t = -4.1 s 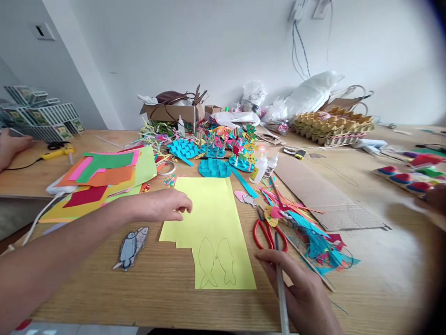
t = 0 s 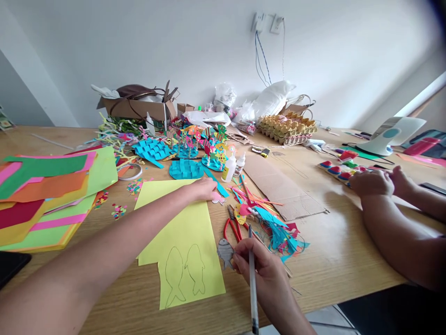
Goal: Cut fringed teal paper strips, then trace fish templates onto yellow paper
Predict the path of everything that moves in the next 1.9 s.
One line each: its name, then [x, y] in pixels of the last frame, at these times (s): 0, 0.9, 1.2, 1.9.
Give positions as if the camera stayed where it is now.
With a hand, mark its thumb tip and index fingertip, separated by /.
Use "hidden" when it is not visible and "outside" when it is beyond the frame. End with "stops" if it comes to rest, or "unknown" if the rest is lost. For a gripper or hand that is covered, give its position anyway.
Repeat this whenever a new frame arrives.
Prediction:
pen with clear barrel: [252, 281] [232, 210] [239, 240] [230, 271]
small grey fish template: [225, 251] [218, 208] stops
yellow fish cutout with pink back: [217, 196] [196, 191] [209, 230] [215, 263]
left hand: [221, 197]/[218, 194] [206, 198]/[203, 198] [209, 227]/[208, 233] [185, 245]/[204, 255]
right hand: [236, 255]/[236, 260] [227, 202]/[229, 205] [215, 228]/[223, 226] [222, 257]/[226, 257]

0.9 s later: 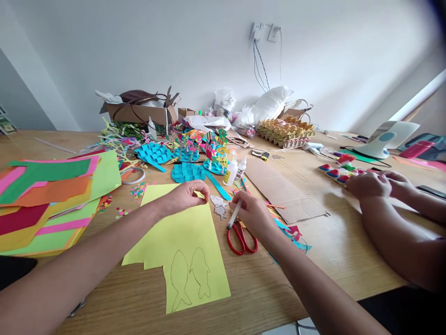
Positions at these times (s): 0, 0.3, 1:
pen with clear barrel: [235, 213] [243, 242] [234, 274]
yellow fish cutout with pink back: [200, 195] [214, 234] [220, 267]
left hand: [209, 201]/[206, 202] [214, 229]/[213, 236] [189, 248]/[209, 258]
right hand: [230, 206]/[232, 208] [220, 231]/[227, 229] [226, 260]/[230, 260]

